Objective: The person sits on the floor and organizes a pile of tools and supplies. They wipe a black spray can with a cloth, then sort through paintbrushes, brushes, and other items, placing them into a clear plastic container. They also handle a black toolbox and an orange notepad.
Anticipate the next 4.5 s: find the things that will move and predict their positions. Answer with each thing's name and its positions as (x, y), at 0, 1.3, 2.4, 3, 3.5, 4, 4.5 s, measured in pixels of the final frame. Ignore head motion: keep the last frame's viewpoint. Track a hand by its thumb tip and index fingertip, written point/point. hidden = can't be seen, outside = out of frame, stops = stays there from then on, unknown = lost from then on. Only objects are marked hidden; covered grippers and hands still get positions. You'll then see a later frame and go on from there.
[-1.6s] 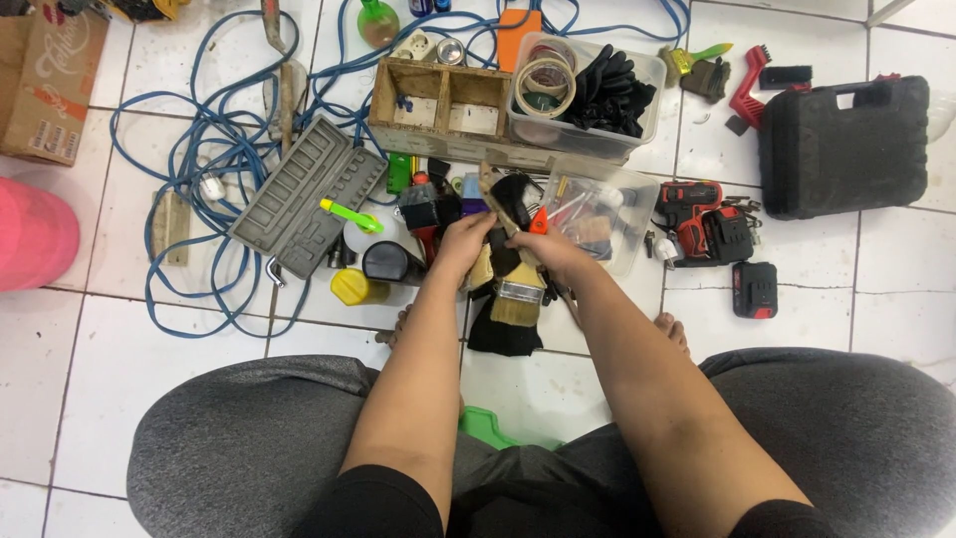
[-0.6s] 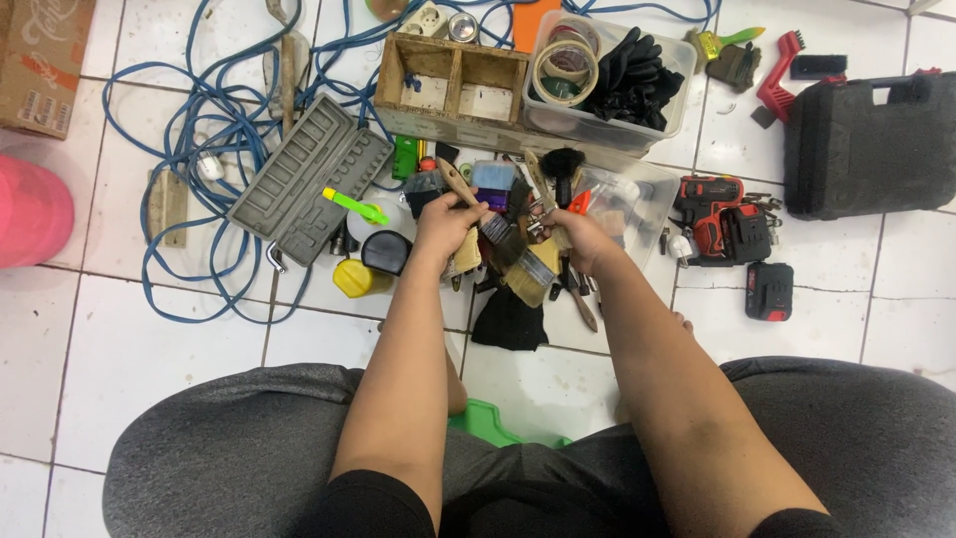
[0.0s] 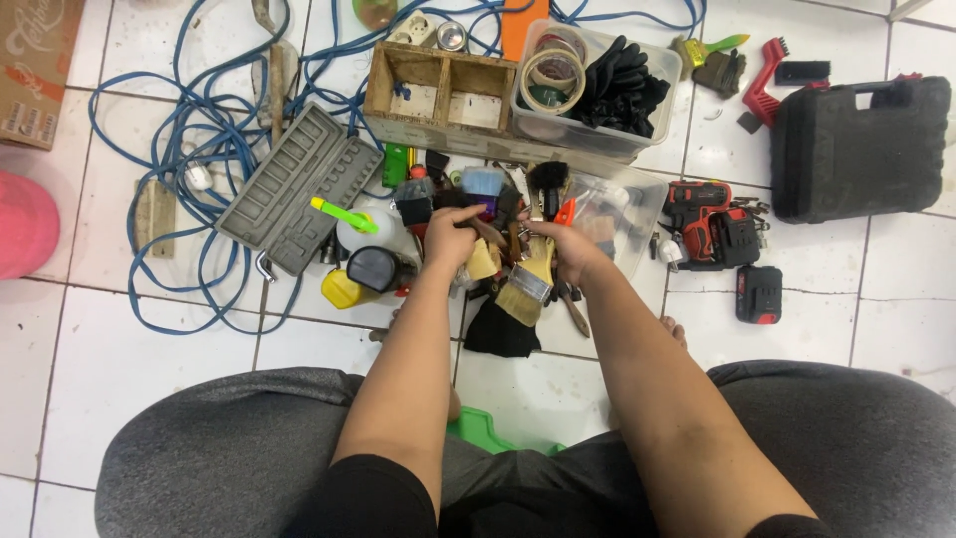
wide paintbrush with yellow and orange handle: (527, 284) (536, 287) (514, 285) (519, 266) (498, 196) stops
pale paintbrush with orange-tipped handle: (481, 260) (477, 246) (465, 283) (475, 303) (462, 255) (461, 258) (465, 252)
round black detailing brush: (550, 191) (547, 195) (542, 197) (553, 188) (548, 152) (503, 210) (498, 221)
worn wooden paintbrush with dark bristles: (487, 232) (462, 198) hidden hidden hidden hidden hidden
left hand: (470, 235)/(483, 210) (473, 193)/(473, 183) (504, 244)/(500, 236) (518, 287)/(506, 270) (472, 203)/(462, 210) (446, 210)/(458, 220) (427, 214)/(452, 213)
right hand: (518, 222)/(520, 228) (523, 224)/(527, 238) (518, 257)/(510, 216) (519, 223)/(519, 202) (496, 188)/(506, 170) (487, 262)/(492, 237) (494, 245)/(498, 252)

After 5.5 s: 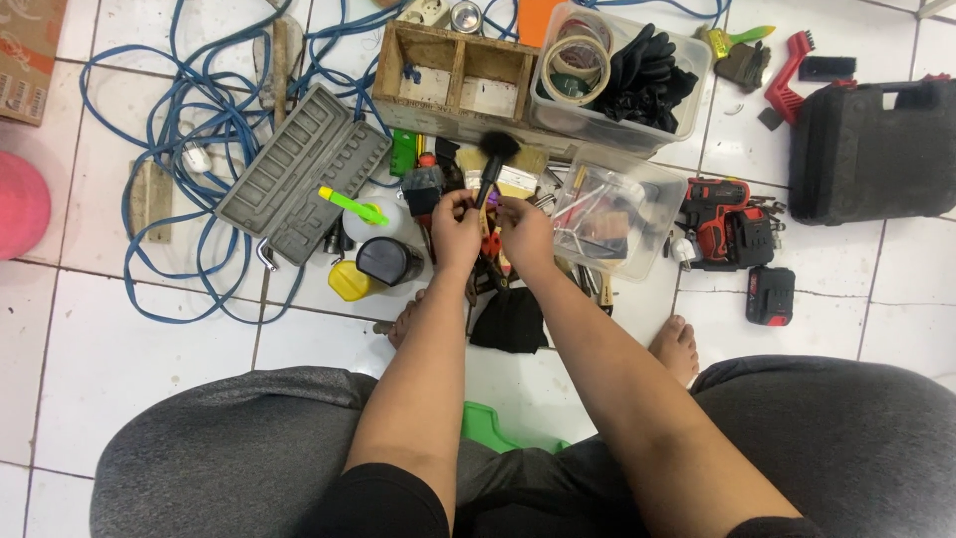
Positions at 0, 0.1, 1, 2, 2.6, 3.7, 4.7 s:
black cloth: (509, 321) (509, 321) (537, 314) (558, 279) (538, 286) (524, 302) (556, 313)
left hand: (473, 214)/(472, 194) (474, 209)/(473, 194) (549, 291)/(543, 278) (566, 280)/(554, 283) (548, 279)/(544, 278) (517, 288)/(495, 272) (717, 146)/(726, 115)
right hand: (506, 217)/(499, 201) (510, 224)/(507, 210) (529, 253)/(531, 248) (566, 228)/(544, 211) (518, 263)/(529, 216) (537, 300)/(545, 292) (738, 142)/(744, 121)

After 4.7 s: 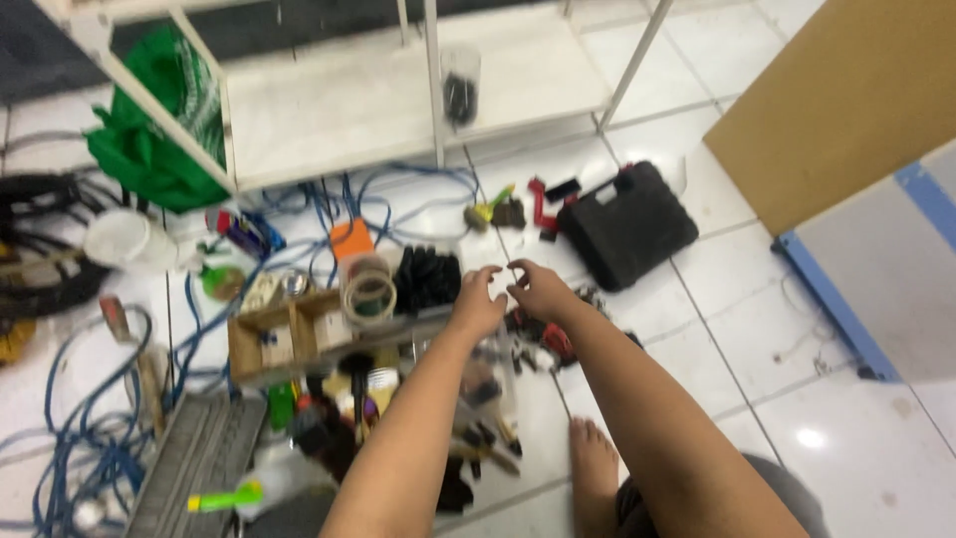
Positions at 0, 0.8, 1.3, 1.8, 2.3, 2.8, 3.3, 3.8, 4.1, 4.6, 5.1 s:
green-handled paintbrush: (488, 206) (488, 206) (488, 206) (487, 215) (500, 246) (475, 258) (467, 265) (463, 268) (502, 274) (496, 319) (460, 418)
dirty brown paintbrush with yellow tip: (509, 214) (509, 214) (509, 214) (509, 214) (506, 263) (520, 276) (518, 288) (515, 261) (500, 225) (478, 247) (435, 353)
red plastic scrub brush: (541, 209) (541, 209) (541, 209) (541, 209) (541, 209) (538, 215) (535, 215) (536, 228) (532, 226) (529, 282) (469, 379)
left hand: (502, 292)/(497, 268) (476, 251)/(472, 236) (498, 242)/(489, 222) (485, 246)/(480, 226) (482, 255)/(476, 227) (500, 272)/(504, 254) (499, 285)/(505, 273) (521, 267)/(503, 260) (512, 216)/(495, 233) (497, 245)/(480, 270) (446, 356)/(421, 365)
right hand: (509, 286)/(509, 267) (516, 254)/(520, 235) (517, 256)/(516, 238) (510, 258)/(511, 238) (515, 242)/(512, 240) (537, 256)/(539, 229) (542, 257)/(542, 236) (528, 259)/(533, 259) (523, 240)/(527, 242) (509, 266)/(512, 268) (455, 372)/(467, 365)

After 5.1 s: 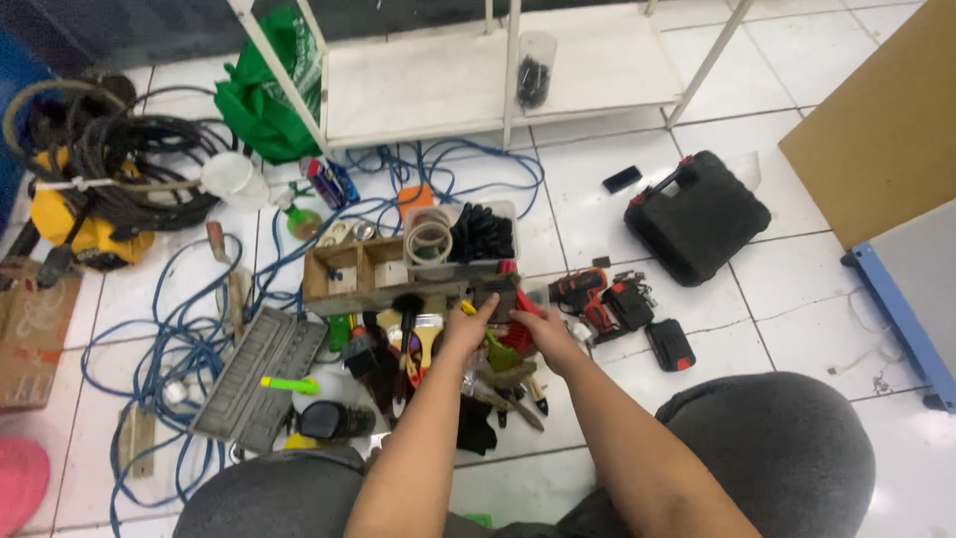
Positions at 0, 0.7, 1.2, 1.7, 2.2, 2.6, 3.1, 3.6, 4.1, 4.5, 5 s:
green-handled paintbrush: (502, 359) (438, 405) (428, 409) (429, 407) (428, 406) (410, 390) (388, 370) (367, 349) (379, 356) (379, 356) hidden
dirty brown paintbrush with yellow tip: (487, 296) (404, 357) (389, 368) (391, 362) (405, 355) (405, 339) (392, 330) (400, 341) (408, 334) (408, 334) hidden
red plastic scrub brush: (520, 306) (461, 343) (429, 349) (424, 339) (426, 339) (426, 339) (426, 339) (426, 339) (426, 339) (426, 339) hidden
left hand: (498, 294)/(473, 306) (398, 355)/(390, 374) (383, 365)/(377, 370) (390, 361)/(385, 365) (397, 353)/(396, 358) (400, 357)/(396, 352) (377, 320)/(381, 320) (407, 360)/(401, 350) (477, 342)/(478, 336) (578, 320)/(579, 305) (642, 248)/(631, 232)
right hand: (504, 310)/(515, 311) (453, 336)/(466, 332) (424, 341)/(432, 327) (429, 357)/(428, 328) (421, 359)/(429, 352) (426, 344)/(433, 337) (429, 357)/(431, 347) (448, 355)/(450, 346) (492, 339)/(492, 333) (581, 312)/(581, 301) (681, 235)/(689, 226)

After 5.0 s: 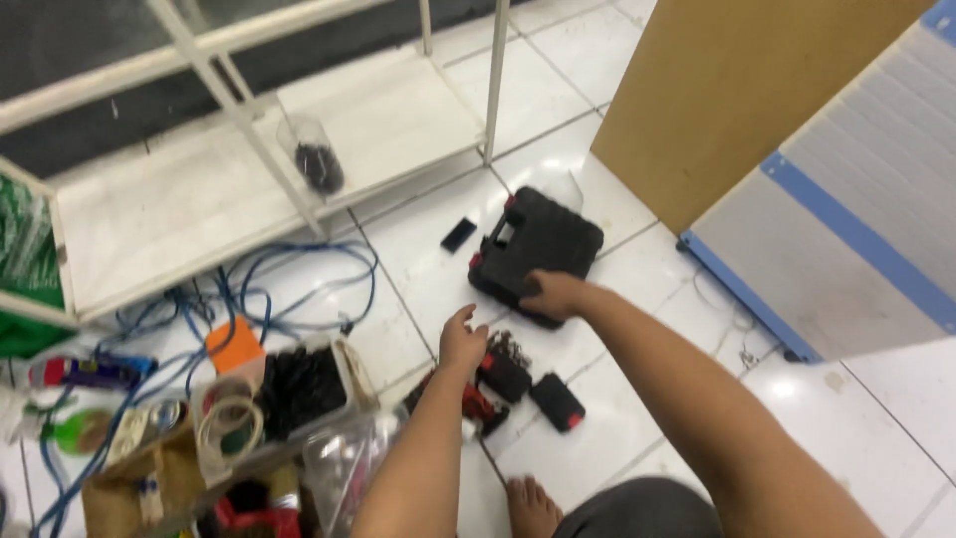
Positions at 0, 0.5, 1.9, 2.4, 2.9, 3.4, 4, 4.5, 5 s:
black plastic tool case: (536, 254) (537, 263) (392, 281) stops
dark blue block brush: (459, 235) (459, 235) (459, 235) (459, 235) (459, 235) (455, 237) (477, 279) (482, 321) (490, 322)
wooden shoe brush with black bristles: hidden hidden (482, 221) (482, 221) (482, 221) (482, 221) (482, 221) (502, 261) (502, 282)
left hand: (487, 328)/(473, 308) (494, 291)/(460, 267) (383, 312)/(371, 345) (385, 326)/(376, 362) (442, 317)/(412, 289) (442, 314)/(402, 290) stops
right hand: (519, 300)/(527, 282) (541, 272)/(584, 285) (419, 293)/(453, 272) (452, 289)/(456, 289) (452, 323)/(448, 310) (467, 269)/(444, 244) (479, 304)/(470, 281) (471, 304)/(490, 297) (479, 339)/(492, 313)

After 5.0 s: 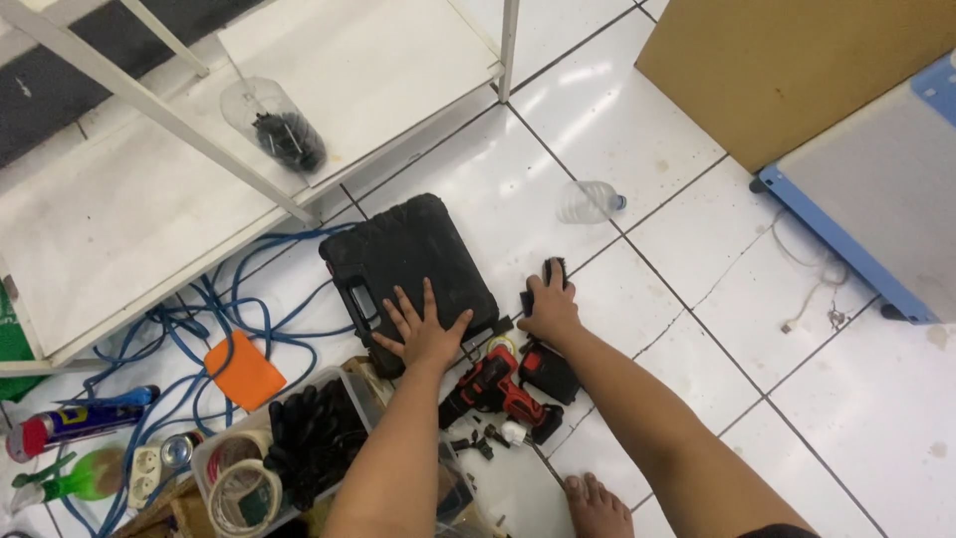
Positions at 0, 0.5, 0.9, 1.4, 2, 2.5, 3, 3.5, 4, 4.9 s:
dark blue block brush: (530, 300) (542, 346) (467, 531) outside outside outside outside hidden hidden hidden
wooden shoe brush with black bristles: (554, 273) (538, 315) (422, 523) outside outside outside outside hidden hidden hidden
left hand: (472, 308)/(426, 283) (478, 371)/(462, 352) (425, 465)/(443, 423) outside outside outside outside outside/(206, 516) (221, 473)/(218, 442) (226, 514)/(200, 457)
right hand: (521, 324)/(532, 289) (525, 320)/(539, 284) (452, 469)/(435, 404) outside/(374, 534) outside outside outside (272, 522)/(266, 480) (220, 391)/(222, 368) (263, 374)/(265, 342)

